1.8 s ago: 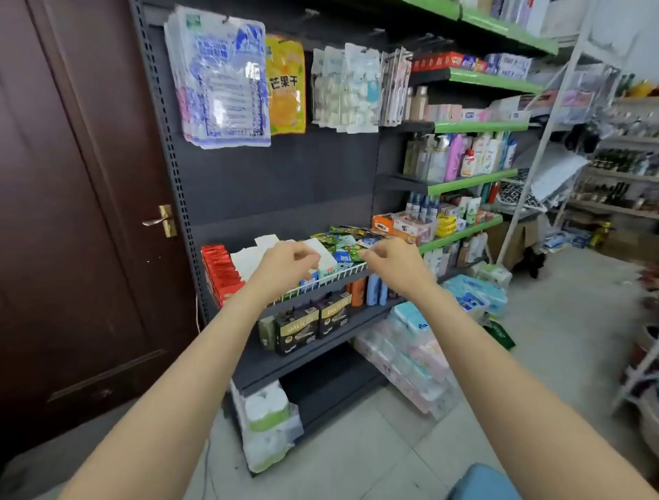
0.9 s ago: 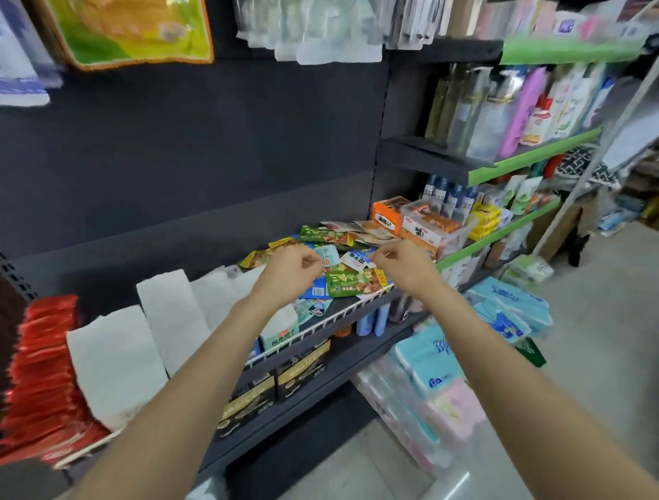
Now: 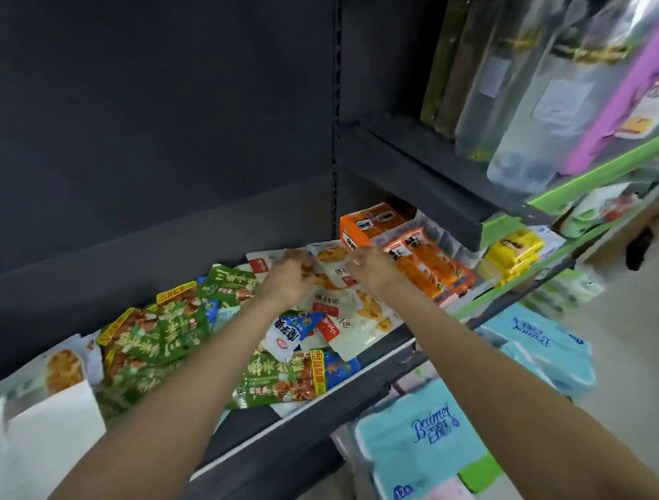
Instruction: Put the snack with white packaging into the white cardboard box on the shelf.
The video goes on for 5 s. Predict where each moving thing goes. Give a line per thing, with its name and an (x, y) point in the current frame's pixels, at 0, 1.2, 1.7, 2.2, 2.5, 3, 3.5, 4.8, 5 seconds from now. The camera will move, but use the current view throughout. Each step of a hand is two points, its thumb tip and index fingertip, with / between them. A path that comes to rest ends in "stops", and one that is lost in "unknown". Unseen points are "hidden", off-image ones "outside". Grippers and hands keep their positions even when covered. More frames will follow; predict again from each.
white enoki mushroom snack packet: (332, 264) (271, 278) (105, 353) outside outside outside outside hidden hidden
left hand: (313, 276)/(315, 271) (260, 269)/(251, 275) (79, 358)/(3, 352) outside outside outside outside (258, 337)/(242, 283) (265, 337)/(254, 289)
right hand: (347, 263)/(350, 263) (305, 286)/(294, 282) (147, 357)/(139, 335) outside outside outside outside (299, 323)/(318, 279) (309, 316)/(310, 311)

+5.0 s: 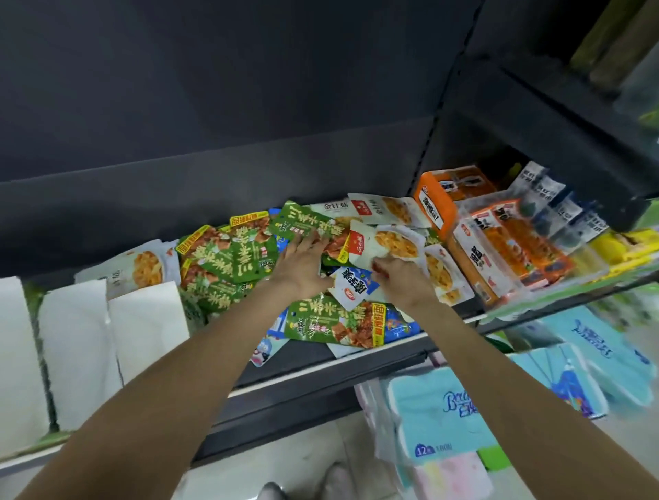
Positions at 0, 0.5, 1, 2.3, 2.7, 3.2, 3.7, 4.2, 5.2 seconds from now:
white enoki mushroom snack packet: (386, 246) (327, 216) (22, 319) outside outside hidden hidden hidden hidden
white enoki mushroom snack packet: hidden hidden (381, 253) (381, 253) (381, 253) (383, 249) (363, 239) (288, 280) outside
left hand: (331, 279)/(327, 229) (324, 233)/(325, 225) (17, 291)/(9, 266) outside outside/(17, 377) (325, 277)/(319, 228) (352, 245)/(340, 233) (266, 250)/(277, 241) outside
right hand: (378, 268)/(378, 263) (359, 190)/(341, 200) (86, 292)/(91, 294) outside (90, 370)/(86, 358) (374, 267)/(395, 239) (380, 251)/(372, 249) (297, 267)/(300, 235) outside

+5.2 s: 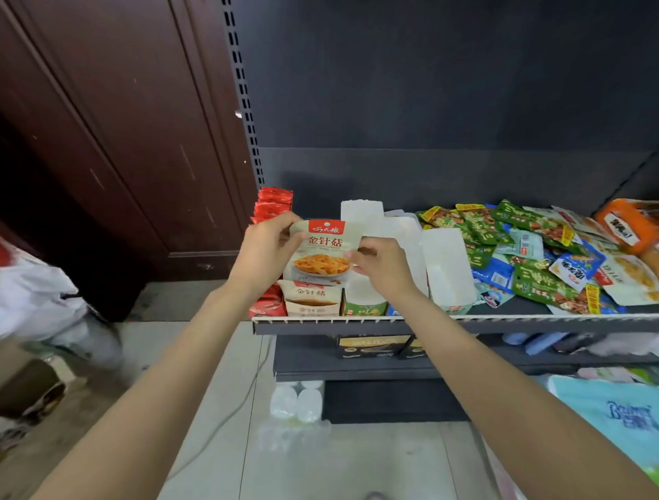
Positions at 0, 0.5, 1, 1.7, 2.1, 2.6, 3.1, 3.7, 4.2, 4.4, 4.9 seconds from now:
white enoki mushroom snack packet: (323, 253) (300, 290) hidden hidden hidden hidden hidden hidden hidden hidden hidden
white enoki mushroom snack packet: (628, 276) (628, 276) (628, 276) (627, 278) (616, 281) (619, 276) (615, 219) (424, 228) (311, 259) (310, 273) (326, 286)
left hand: (305, 230)/(307, 231) (291, 273)/(294, 274) (344, 251)/(348, 254) (589, 263)/(578, 223) (572, 271)/(566, 233) (584, 256)/(568, 231) (632, 236)/(618, 214) (420, 205)/(423, 209) (288, 239)/(290, 242) (286, 260)/(287, 271) (307, 275)/(314, 271)
right hand: (346, 250)/(344, 242) (324, 279)/(321, 278) (379, 254)/(369, 257) (616, 268)/(632, 255) (600, 290)/(611, 264) (638, 260)/outside (648, 209)/(641, 220) (448, 226)/(451, 233) (330, 252)/(329, 260) (326, 260)/(326, 261) (338, 266)/(331, 275)

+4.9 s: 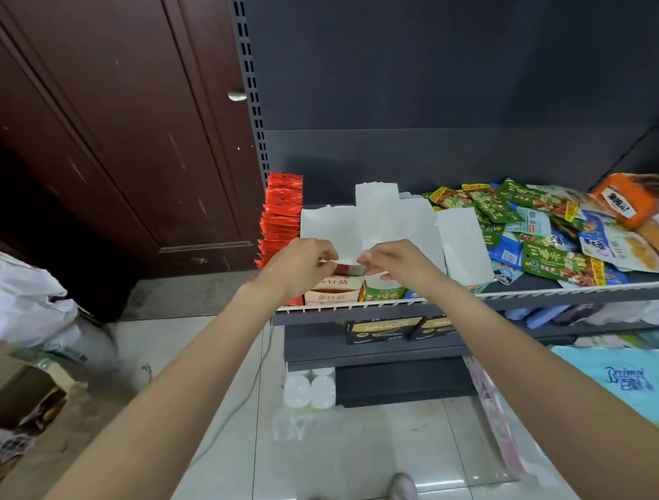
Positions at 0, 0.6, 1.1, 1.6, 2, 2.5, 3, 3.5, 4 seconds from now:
white enoki mushroom snack packet: (631, 250) (631, 250) (631, 250) (631, 252) (628, 244) (594, 207) (420, 212) (336, 250) (336, 275)
blue and white snack packet: (594, 236) (594, 236) (594, 236) (607, 242) (588, 240) (576, 249) stops
left hand: (333, 261)/(338, 257) (562, 226)/(556, 216) (595, 249)/(581, 209) (617, 251)/(615, 230) (589, 251)/(579, 238) (570, 201)/(574, 205) (392, 204)/(395, 209) (315, 230)/(317, 232) (328, 243)/(326, 247)
right hand: (364, 250)/(356, 260) (606, 231)/(592, 227) (606, 273)/(615, 232) (618, 272)/(619, 232) (634, 230)/(634, 224) (611, 194)/(604, 188) (434, 207)/(426, 198) (349, 242)/(345, 232) (362, 248)/(355, 257)

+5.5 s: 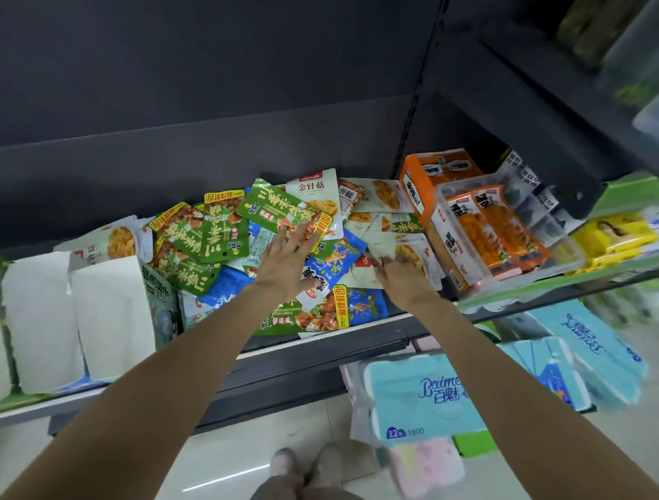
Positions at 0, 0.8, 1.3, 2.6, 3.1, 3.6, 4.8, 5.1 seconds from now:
white enoki mushroom snack packet: (394, 262) (279, 250) outside outside hidden hidden hidden hidden
white enoki mushroom snack packet: hidden (406, 260) (406, 260) (406, 260) (406, 260) (399, 261) (181, 254) outside
left hand: (319, 280)/(316, 227) (252, 245)/(266, 241) outside outside (32, 318)/(53, 290) (318, 275)/(307, 214) (144, 239)/(152, 240) outside
right hand: (381, 266)/(388, 267) (298, 239)/(306, 213) outside outside (126, 317)/(143, 297) (361, 276)/(399, 244) (202, 252)/(199, 259) outside

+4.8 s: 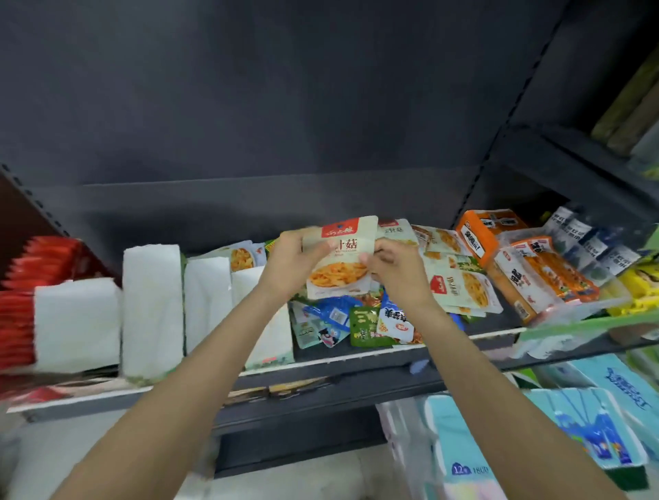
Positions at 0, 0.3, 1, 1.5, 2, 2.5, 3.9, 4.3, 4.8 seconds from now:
white enoki mushroom snack packet: (341, 258) (188, 293) (19, 359) (40, 377) hidden hidden hidden hidden hidden
white enoki mushroom snack packet: (461, 289) (461, 289) (461, 289) (461, 289) (461, 289) (453, 290) (359, 274) (174, 281) (32, 335)
left hand: (332, 241)/(338, 242) (157, 278)/(169, 290) outside (7, 360)/(27, 356) (180, 296)/(193, 283) (406, 297)/(390, 248) (357, 248)/(364, 242) (142, 266)/(144, 265) outside
right hand: (361, 256)/(358, 261) (216, 293)/(221, 306) (40, 348)/(49, 351) (43, 371)/(70, 373) (276, 309)/(277, 296) (440, 294)/(461, 273) (373, 254)/(373, 236) (196, 271)/(195, 275) (48, 322)/(61, 323)

